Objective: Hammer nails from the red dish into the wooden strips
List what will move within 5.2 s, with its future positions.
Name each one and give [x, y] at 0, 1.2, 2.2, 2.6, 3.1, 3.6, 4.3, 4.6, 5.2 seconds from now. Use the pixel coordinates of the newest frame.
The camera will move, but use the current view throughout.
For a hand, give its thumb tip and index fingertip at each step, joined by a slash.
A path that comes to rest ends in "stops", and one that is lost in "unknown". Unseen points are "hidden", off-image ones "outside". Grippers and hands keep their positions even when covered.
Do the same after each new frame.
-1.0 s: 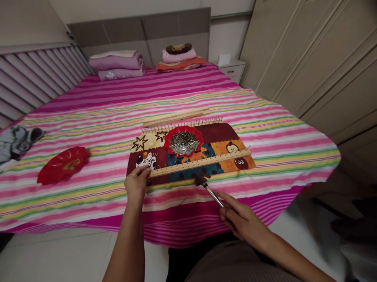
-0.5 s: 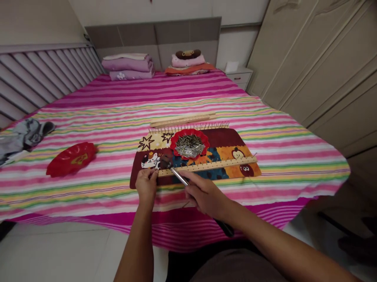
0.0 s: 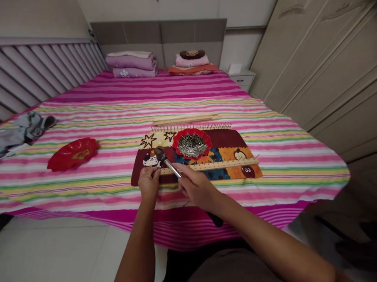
claw hammer with black grip: [178, 175] [212, 196] [204, 196] [167, 176] [201, 206] [225, 212] [225, 211] [224, 212] [220, 214]
metal nail: hidden hidden hidden hidden hidden hidden hidden [181, 147] [178, 186]
left hand: [158, 169]/[158, 169] [179, 202]/[178, 197] [152, 169]/[151, 170] [152, 170]/[152, 171] [151, 169]/[150, 165] [183, 150]/[183, 152] [182, 149]/[182, 151] [184, 148]/[181, 145] [175, 180]/[174, 179]
right hand: [181, 180]/[168, 167] [213, 201]/[204, 184] [204, 199]/[192, 185] [169, 178]/[156, 167] [203, 209]/[187, 192] [228, 217]/[214, 195] [225, 215]/[214, 194] [225, 216]/[212, 196] [222, 217]/[208, 200]

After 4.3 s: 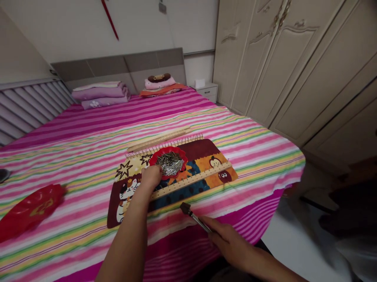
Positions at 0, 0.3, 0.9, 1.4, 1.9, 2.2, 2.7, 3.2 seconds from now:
claw hammer with black grip: [207, 229] [206, 231] [204, 233] [199, 237] [198, 236] [172, 223] [135, 212] [173, 233]
metal nail: hidden [156, 171] [155, 216] [118, 207] [124, 203] [124, 204] [125, 205] hidden
left hand: [159, 172]/[161, 173] [158, 172]/[157, 169] [150, 211]/[151, 209] [115, 206]/[112, 208] [122, 202]/[121, 203] [123, 205]/[124, 205] stops
right hand: [209, 233]/[194, 214] [208, 235]/[192, 216] [206, 237]/[191, 220] [200, 242]/[187, 225] [198, 240]/[185, 222] [173, 225]/[158, 214] [133, 212]/[118, 207] [178, 236]/[158, 225]

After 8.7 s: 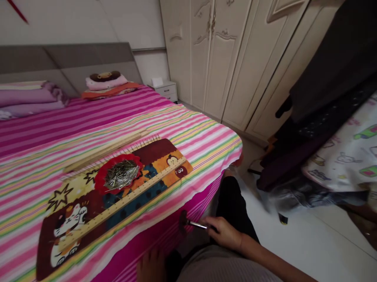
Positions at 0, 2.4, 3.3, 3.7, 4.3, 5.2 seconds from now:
claw hammer with black grip: [204, 227] [194, 188] [201, 182] [202, 183] [202, 181] [192, 186]
metal nail: hidden hidden hidden [130, 180] [167, 177] [167, 177]
left hand: [158, 266]/[165, 254] outside [117, 183]/[118, 184] [132, 181]/[129, 180] [166, 177]/[166, 177] [167, 177]/[169, 177]
right hand: [210, 231]/[202, 232] [191, 184]/[192, 181] [198, 179]/[199, 179] [198, 178]/[198, 179] [198, 176]/[196, 176] [191, 186]/[186, 180]

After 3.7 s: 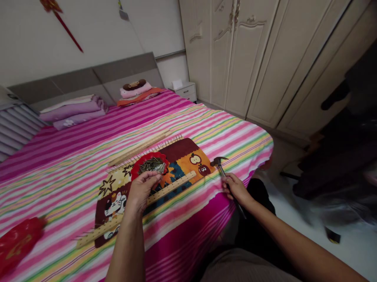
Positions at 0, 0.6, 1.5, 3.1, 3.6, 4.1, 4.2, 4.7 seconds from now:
claw hammer with black grip: [227, 183] [227, 181] [218, 184] [227, 189] stops
metal nail: [160, 174] [191, 174] [191, 174] hidden hidden hidden hidden hidden
left hand: [163, 175]/[160, 174] [190, 174]/[190, 174] [191, 174]/[193, 174] [147, 179]/[145, 179] [181, 182]/[181, 177] [185, 178]/[184, 176] stops
right hand: [222, 177]/[223, 178] [222, 175]/[219, 175] [217, 183]/[211, 178] [226, 191]/[220, 183] [226, 191]/[219, 184] stops

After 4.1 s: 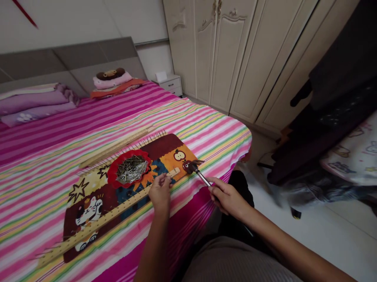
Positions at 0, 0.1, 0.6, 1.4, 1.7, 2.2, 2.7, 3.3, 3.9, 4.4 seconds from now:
claw hammer with black grip: [209, 185] [209, 185] [208, 186] [186, 182] [195, 182] [209, 188] [209, 189] [207, 191] [208, 194] [206, 194]
metal nail: hidden hidden hidden hidden hidden hidden [122, 174] [160, 178] stops
left hand: [168, 176]/[167, 174] [168, 175]/[167, 174] [168, 175]/[169, 174] [170, 176]/[172, 177] [170, 177]/[172, 176] [123, 177]/[123, 178] [126, 175]/[126, 173] [161, 179]/[161, 176] [161, 178]/[162, 175] [164, 177]/[164, 176]
right hand: [209, 187]/[203, 180] [209, 187]/[202, 180] [207, 189]/[201, 182] [187, 184]/[177, 177] [196, 186]/[188, 176] [209, 190]/[204, 181] [208, 191]/[202, 182] [208, 195]/[200, 185] [208, 196]/[200, 186] [206, 198]/[198, 188]

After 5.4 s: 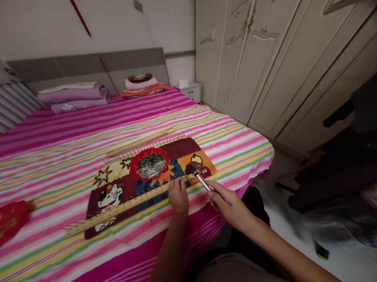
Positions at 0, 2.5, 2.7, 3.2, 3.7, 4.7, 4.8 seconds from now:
claw hammer with black grip: [209, 190] hidden [223, 207] [201, 191] [202, 192] [221, 203] [221, 202]
metal nail: hidden hidden hidden hidden hidden [148, 171] [155, 174]
left hand: [182, 179]/[184, 179] [174, 180]/[174, 180] [175, 180]/[175, 180] [176, 182]/[178, 182] [176, 182]/[178, 182] [149, 172]/[149, 173] [154, 175]/[153, 176]

